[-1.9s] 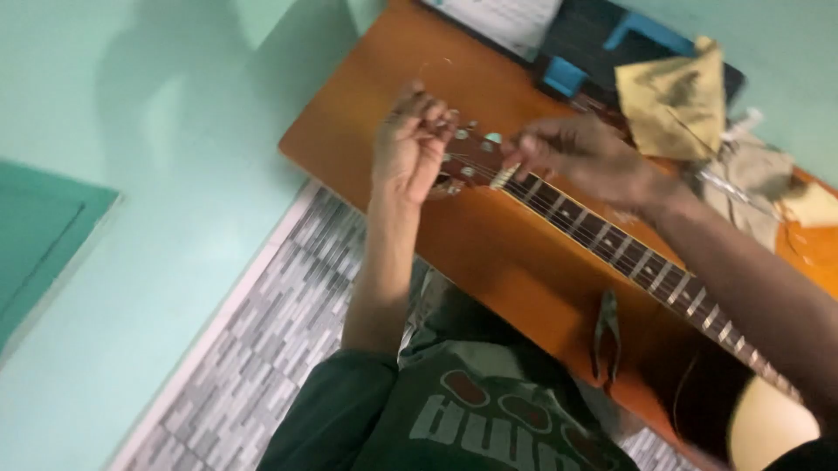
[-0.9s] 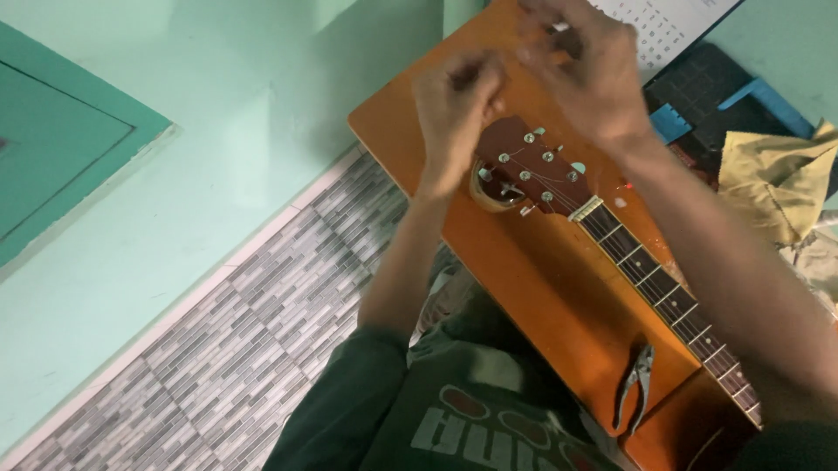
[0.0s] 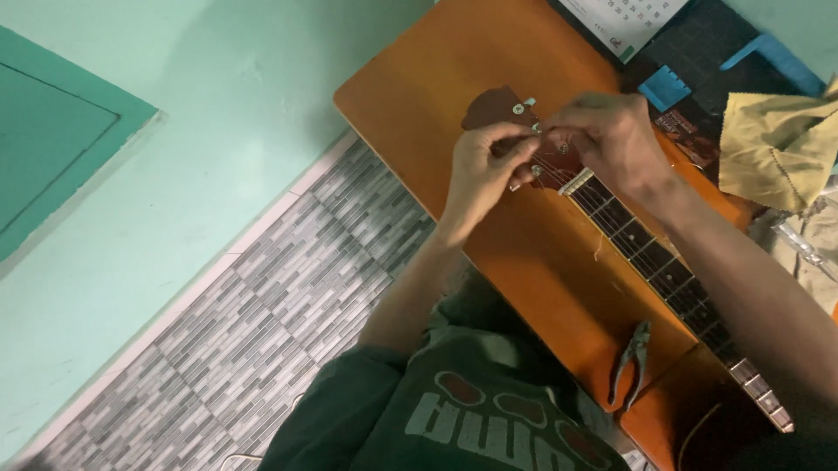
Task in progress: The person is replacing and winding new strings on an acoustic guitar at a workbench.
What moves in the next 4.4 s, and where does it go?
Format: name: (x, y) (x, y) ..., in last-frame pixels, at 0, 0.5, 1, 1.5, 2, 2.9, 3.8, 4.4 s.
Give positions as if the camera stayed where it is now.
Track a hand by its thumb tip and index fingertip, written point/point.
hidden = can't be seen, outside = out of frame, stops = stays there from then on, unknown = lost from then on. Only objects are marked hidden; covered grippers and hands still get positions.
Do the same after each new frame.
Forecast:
thin steel guitar string: (542, 136) (529, 130) (543, 151) (543, 154) (552, 166) (555, 159) (538, 124) (548, 150)
left hand: (535, 144)/(536, 138) (526, 136)/(530, 132) (541, 130)/(536, 133) (525, 128)/(523, 131) (530, 132)/(519, 135) (533, 132)/(526, 136) (538, 130)/(527, 138) (540, 128)/(526, 136)
right hand: (555, 126)/(547, 138) (539, 116)/(525, 118) (548, 178)/(548, 172) (561, 176)/(554, 169) (572, 185)/(564, 182) (582, 176)/(572, 172) (540, 126)/(535, 117) (563, 176)/(558, 167)

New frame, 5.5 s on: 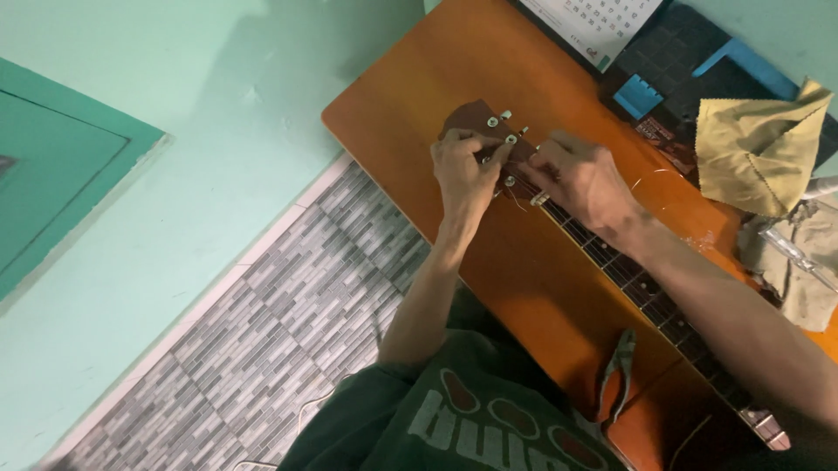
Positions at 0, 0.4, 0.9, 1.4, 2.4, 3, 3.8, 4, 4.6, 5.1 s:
left hand: (511, 145)/(502, 149) (509, 137)/(501, 138) (487, 147)/(507, 147) (514, 150)/(503, 162) (501, 149)/(500, 163) (504, 147)/(501, 159) (506, 156)/(503, 171) (508, 150)/(502, 171) (491, 148)/(497, 150) (511, 155)/(506, 158)
right hand: (529, 170)/(535, 167) (524, 161)/(533, 160) (524, 157)/(538, 157) (529, 160)/(537, 158) (527, 173)/(534, 174) (531, 166)/(536, 165) (524, 183)/(528, 186) (536, 170)/(529, 178) (526, 180)/(523, 174) (531, 184)/(530, 178)

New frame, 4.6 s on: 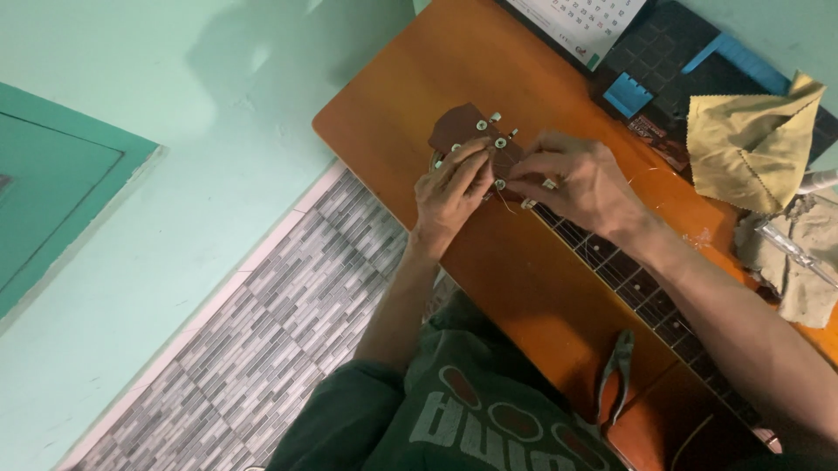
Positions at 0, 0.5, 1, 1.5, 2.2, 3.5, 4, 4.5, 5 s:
thin steel guitar string: (501, 165) (508, 172) (503, 160) (495, 162) (503, 170) (518, 138) (506, 143) (499, 155) (499, 149)
left hand: (479, 153)/(484, 154) (498, 159)/(494, 162) (506, 165)/(499, 158) (485, 175)/(496, 171) (511, 173)/(506, 172) (488, 155)/(493, 155) (491, 148)/(498, 146) (499, 166)/(497, 166) (503, 159)/(501, 167)
right hand: (515, 185)/(511, 178) (520, 188)/(518, 182) (517, 155)/(504, 153) (510, 161)/(504, 160) (509, 176)/(504, 167) (543, 116)/(543, 122) (524, 150)/(516, 140) (508, 157)/(510, 157) (505, 149)/(514, 155)

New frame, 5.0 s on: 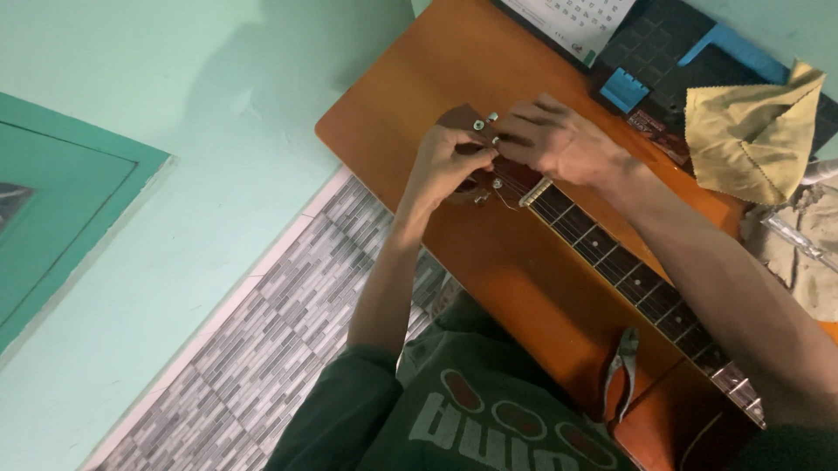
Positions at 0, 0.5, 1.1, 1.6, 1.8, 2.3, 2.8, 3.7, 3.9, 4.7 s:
thin steel guitar string: (496, 145) (514, 127) (514, 126) (516, 125) (516, 125) (510, 129) (499, 134) (565, 103) (568, 100) hidden
left hand: (501, 155)/(499, 163) (487, 141)/(495, 151) (478, 147)/(487, 154) (464, 150)/(464, 147) (475, 146)/(474, 154) (480, 139)/(472, 144) (487, 140)/(467, 146) (529, 193)/(538, 151) (495, 121)/(491, 99) (506, 123)/(502, 139)
right hand: (503, 145)/(511, 151) (541, 117)/(538, 114) (539, 121)/(539, 111) (539, 121)/(539, 113) (539, 119)/(541, 113) (524, 129)/(520, 122) (505, 141)/(498, 131) (652, 43)/(642, 45) (672, 22)/(662, 31) outside

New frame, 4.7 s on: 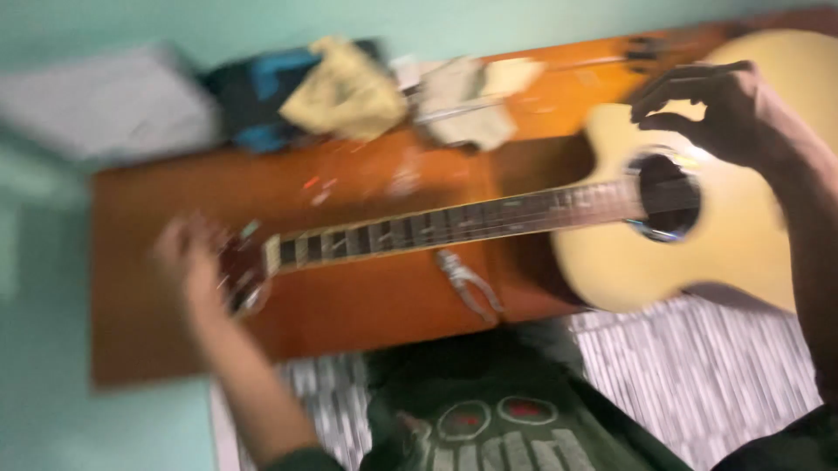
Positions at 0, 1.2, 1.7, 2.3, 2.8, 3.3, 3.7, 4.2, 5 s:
thin steel guitar string: hidden (221, 225) (189, 215) (194, 216) (197, 215) (182, 222) (196, 210) (195, 210) (182, 201)
left hand: (196, 214)/(209, 226) (170, 198)/(193, 205) (166, 198)/(171, 203) (152, 185)/(172, 192) (169, 191)/(182, 192) (158, 184)/(175, 191) (158, 180)/(175, 186) (159, 166)/(180, 178) (192, 202)/(171, 189)
right hand: (640, 119)/(641, 121) (245, 210)/(255, 215) (224, 232)/(230, 230) (459, 214)/(457, 209) (472, 187)/(475, 180) (283, 229)/(276, 227) (336, 227)/(330, 222) unknown

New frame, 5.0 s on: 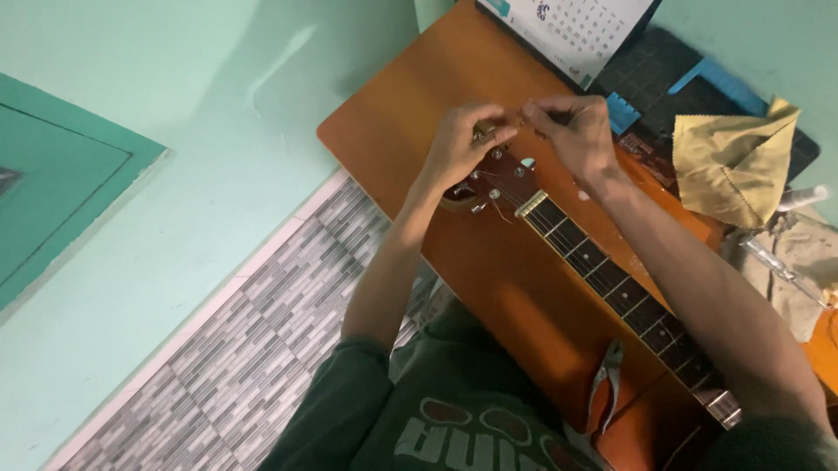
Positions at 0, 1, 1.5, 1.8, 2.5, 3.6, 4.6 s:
left hand: (521, 136)/(517, 111) (517, 117)/(517, 116) (520, 116)/(520, 115) (518, 107)/(517, 107) stops
right hand: (523, 105)/(521, 112) (511, 148)/(511, 151) (517, 139)/(514, 152) (510, 149)/(502, 145) (516, 123)/(512, 148) (516, 139)/(516, 158) (517, 140)/(511, 154)

